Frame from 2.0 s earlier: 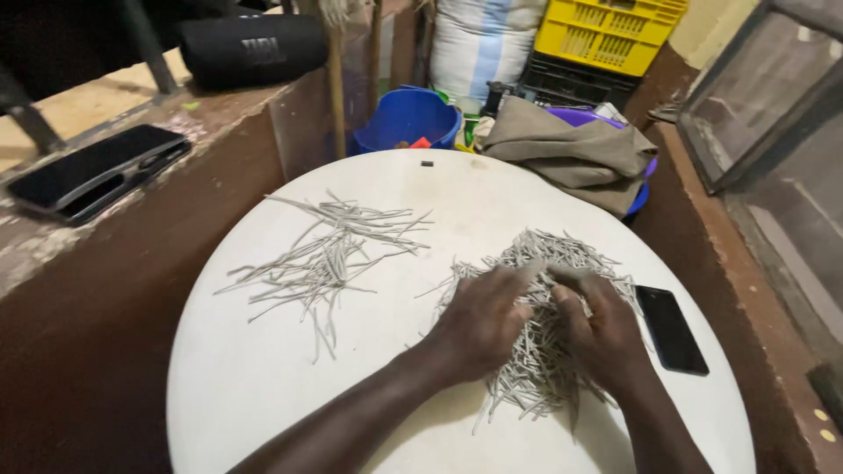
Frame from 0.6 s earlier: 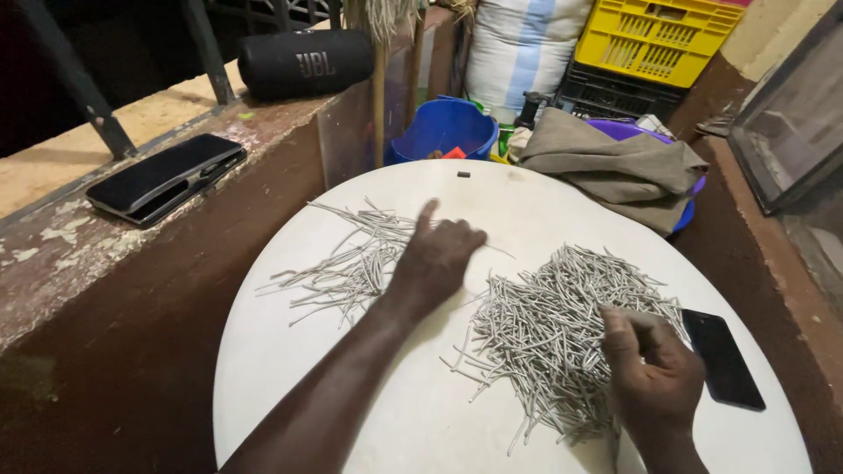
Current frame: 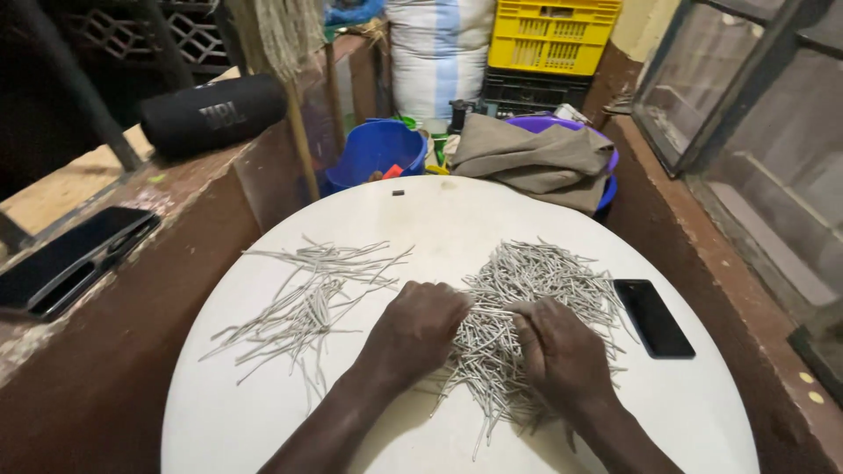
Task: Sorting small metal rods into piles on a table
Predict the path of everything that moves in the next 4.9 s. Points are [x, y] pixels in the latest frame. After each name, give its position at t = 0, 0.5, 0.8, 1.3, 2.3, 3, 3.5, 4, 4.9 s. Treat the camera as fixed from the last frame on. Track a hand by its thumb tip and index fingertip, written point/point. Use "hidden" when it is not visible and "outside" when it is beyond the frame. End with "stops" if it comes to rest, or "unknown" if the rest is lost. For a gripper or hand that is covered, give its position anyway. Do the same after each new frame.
thin grey rod: [493, 311] [489, 323] [497, 328] [506, 342] [489, 340] hidden hidden hidden hidden
left hand: [444, 312]/[457, 321] [462, 320]/[473, 316] [492, 329]/[479, 346] [475, 343]/[496, 340] [490, 342]/[493, 350] [456, 298]/[473, 279] [440, 306]/[446, 288] [464, 315]/[465, 303] [461, 318]/[463, 315]
right hand: [519, 321]/[510, 308] [502, 331]/[501, 326] [515, 325]/[513, 354] [516, 343]/[555, 368] [504, 339]/[501, 371] [570, 273]/[562, 262] [530, 325]/[550, 320] [526, 324]/[528, 316] [537, 316]/[544, 276]

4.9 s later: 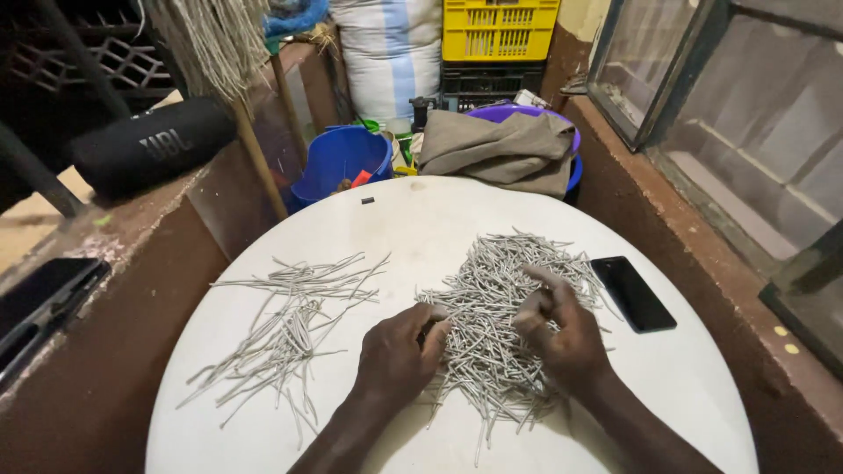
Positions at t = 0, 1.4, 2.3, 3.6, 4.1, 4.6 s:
left hand: [446, 324]/[447, 321] [448, 325]/[446, 323] [462, 318]/[451, 321] [464, 321]/[460, 316] [467, 328]/[463, 320] [471, 322]/[466, 319]
right hand: [521, 313]/[524, 270] [550, 315]/[530, 279] [460, 363]/[479, 337] [488, 327]/[505, 301] [499, 320]/[498, 313] [479, 335]/[472, 328]

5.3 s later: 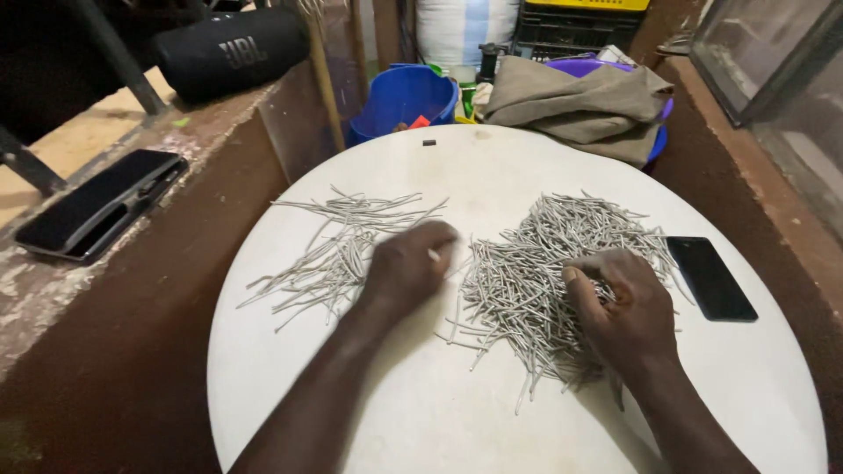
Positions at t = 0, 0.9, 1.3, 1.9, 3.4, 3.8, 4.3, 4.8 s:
left hand: [448, 249]/[453, 238] [382, 254]/[389, 253] [404, 233]/[407, 238] [343, 208]/[347, 195] [450, 259]/[453, 240] [494, 310]/[507, 297] [498, 292]/[505, 279] [502, 318]/[512, 296]
right hand: [569, 272]/[570, 262] [565, 280]/[560, 277] [632, 273]/[594, 277] [508, 329]/[489, 312] [530, 310]/[520, 306] [534, 311]/[517, 301] [550, 304]/[523, 323] [552, 294]/[573, 336]

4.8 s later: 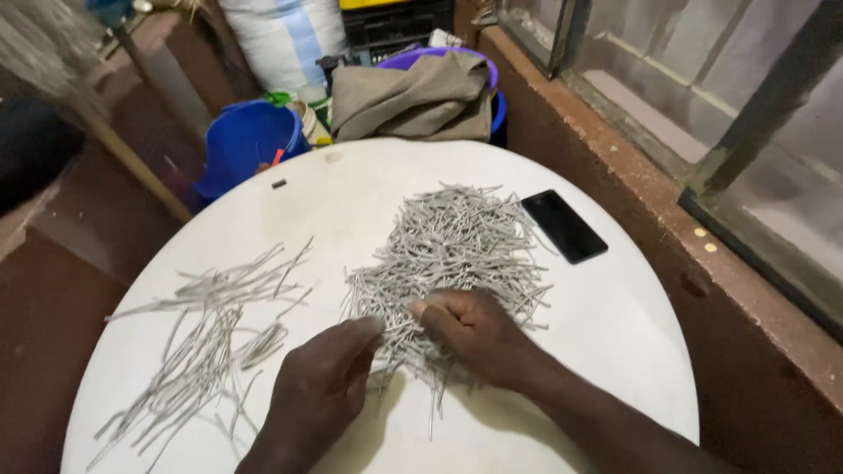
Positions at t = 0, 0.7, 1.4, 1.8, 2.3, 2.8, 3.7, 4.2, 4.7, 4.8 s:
folded bundle of grey rods: [261, 345] [261, 345] [261, 345] [261, 345] [261, 345] [261, 345] [266, 333] [204, 322] [205, 336] [205, 338]
thin grey rod: [396, 320] [399, 337] [392, 324] [381, 336] [402, 312] hidden hidden hidden hidden hidden
left hand: [379, 350]/[381, 323] [381, 361]/[384, 346] [376, 349]/[379, 341] [369, 346]/[374, 347] [384, 326]/[389, 329] [406, 308]/[396, 336] [279, 344]/[270, 325] [233, 316]/[214, 318] [265, 313]/[273, 303] [259, 324]/[277, 306]
right hand: [415, 307]/[448, 339] [421, 307]/[420, 337] [408, 313]/[441, 332] [390, 325]/[401, 371] [424, 290]/[429, 319] [476, 240]/[476, 262] [446, 268]/[433, 248] [433, 281]/[421, 278] [418, 302]/[407, 298] [418, 300]/[408, 299]

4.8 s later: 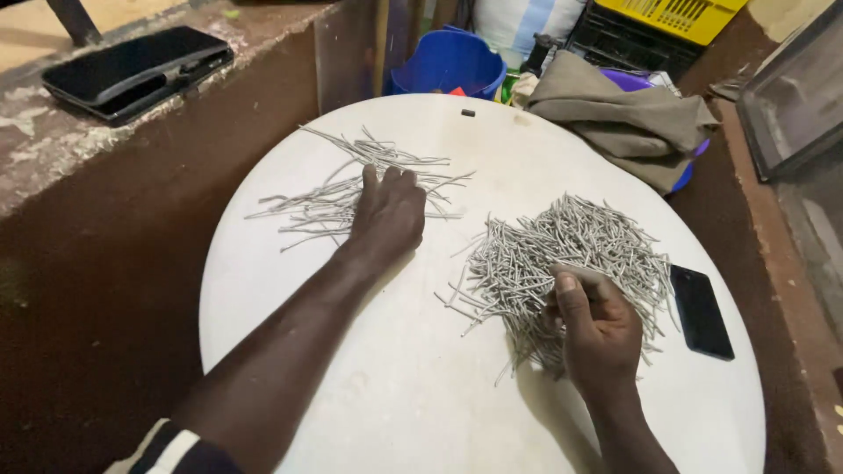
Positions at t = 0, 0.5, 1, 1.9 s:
left hand: [399, 211]/[416, 208] [491, 239]/[487, 248] [507, 273]/[499, 283] [523, 282]/[520, 286]
right hand: [565, 280]/[553, 274] [524, 261]/[526, 245] [542, 276]/[538, 295] [544, 275]/[507, 304]

